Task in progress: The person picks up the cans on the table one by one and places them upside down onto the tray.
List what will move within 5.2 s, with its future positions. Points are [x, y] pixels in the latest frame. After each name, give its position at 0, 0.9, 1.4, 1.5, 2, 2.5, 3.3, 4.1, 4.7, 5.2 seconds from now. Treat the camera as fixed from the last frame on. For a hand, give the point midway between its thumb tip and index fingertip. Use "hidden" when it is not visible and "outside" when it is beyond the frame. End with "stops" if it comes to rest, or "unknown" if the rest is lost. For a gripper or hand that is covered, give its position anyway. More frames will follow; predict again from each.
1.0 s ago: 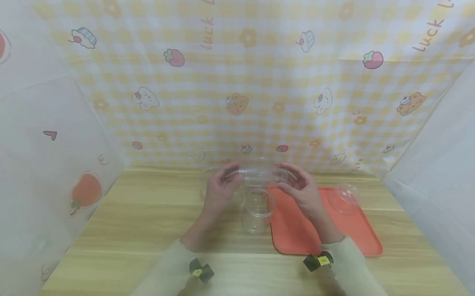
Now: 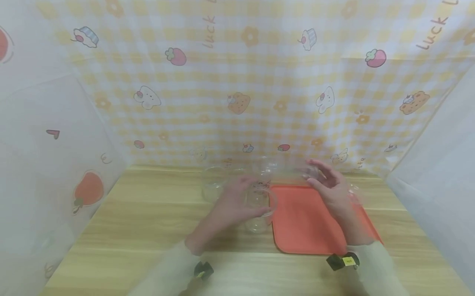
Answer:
slim clear plastic can: [290, 172] [307, 174] [315, 174] [316, 175] [321, 176] [325, 178] [335, 191] [354, 207] [364, 210] [365, 212]
left hand: [267, 197] [271, 203] [271, 202] [271, 201] [270, 203] [269, 204] [268, 207] [268, 207] [269, 204] [269, 202]
right hand: [308, 172] [322, 176] [331, 176] [332, 176] [338, 177] [342, 178] [348, 187] [355, 200] [361, 206] [360, 210]

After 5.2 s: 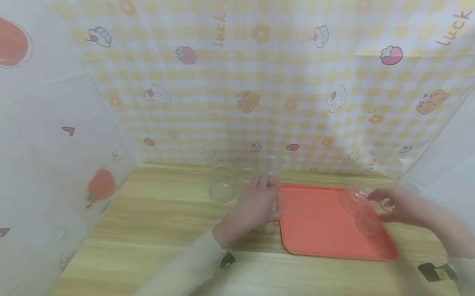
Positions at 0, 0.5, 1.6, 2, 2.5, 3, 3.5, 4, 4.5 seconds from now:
large clear plastic can: [268, 210] [268, 210] [265, 213] [259, 215] [253, 216] [249, 213] [249, 206] [250, 204] [250, 198]
left hand: [277, 202] [276, 203] [278, 203] [266, 202] [254, 198] [244, 195] [241, 191] [238, 189] [237, 187]
right hand: [372, 212] [370, 205] [366, 190] [367, 191] [366, 190] [364, 187] [362, 183] [358, 183] [349, 184]

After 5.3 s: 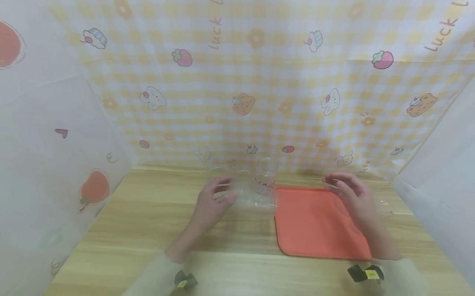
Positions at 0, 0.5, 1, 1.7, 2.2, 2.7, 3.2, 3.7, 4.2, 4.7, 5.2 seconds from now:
large clear plastic can: [249, 195] [252, 194] [256, 193] [256, 193] [259, 194] [261, 196] [265, 196] [269, 195] [274, 197] [279, 196] [285, 196]
left hand: [232, 186] [233, 185] [236, 185] [237, 184] [240, 186] [242, 186] [246, 187] [248, 187] [248, 189] [238, 191] [226, 185]
right hand: [332, 182] [321, 182] [311, 183] [302, 186] [299, 186] [295, 188] [291, 190] [284, 195] [287, 195] [292, 194] [299, 193]

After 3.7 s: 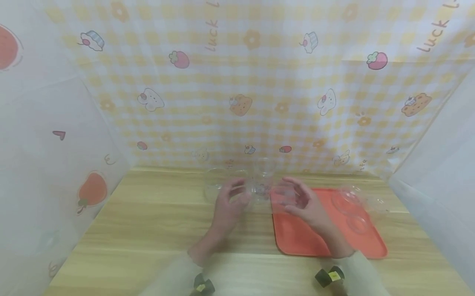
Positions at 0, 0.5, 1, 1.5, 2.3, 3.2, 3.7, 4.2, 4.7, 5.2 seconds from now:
large clear plastic can: [266, 195] [272, 197] [277, 195] [282, 195] [293, 198] [302, 200] [304, 202] [305, 202] [312, 200] [317, 200]
left hand: [245, 187] [246, 189] [236, 191] [223, 185] [220, 178] stops
right hand: [281, 194] [284, 194] [289, 193] [296, 193] [305, 194] [316, 198] [319, 200] [319, 200] [325, 197] [331, 198]

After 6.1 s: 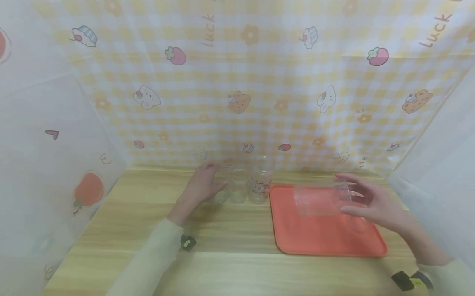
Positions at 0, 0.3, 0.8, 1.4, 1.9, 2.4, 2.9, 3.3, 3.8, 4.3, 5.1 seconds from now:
short wide clear plastic can: [216, 184] [216, 184] [216, 184] [216, 184] [216, 184] [216, 184] [216, 184] [216, 184] [216, 184] [213, 186] [193, 188]
right hand: [338, 194] [339, 192] [337, 188] [330, 188] [325, 187] [322, 186] [318, 186] [316, 184] [315, 180] [319, 175] [333, 173]

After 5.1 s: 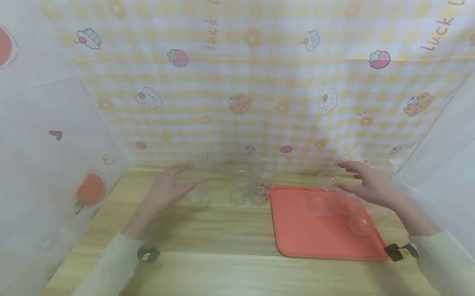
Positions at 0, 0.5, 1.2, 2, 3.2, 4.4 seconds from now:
short wide clear plastic can: [194, 189] [184, 192] [181, 196] [176, 199] [191, 198] [209, 199]
left hand: [190, 174] [174, 176] [167, 181] [157, 183] [173, 183] [191, 186]
right hand: [334, 175] [345, 174] [360, 180] [356, 189] [336, 187] [317, 189]

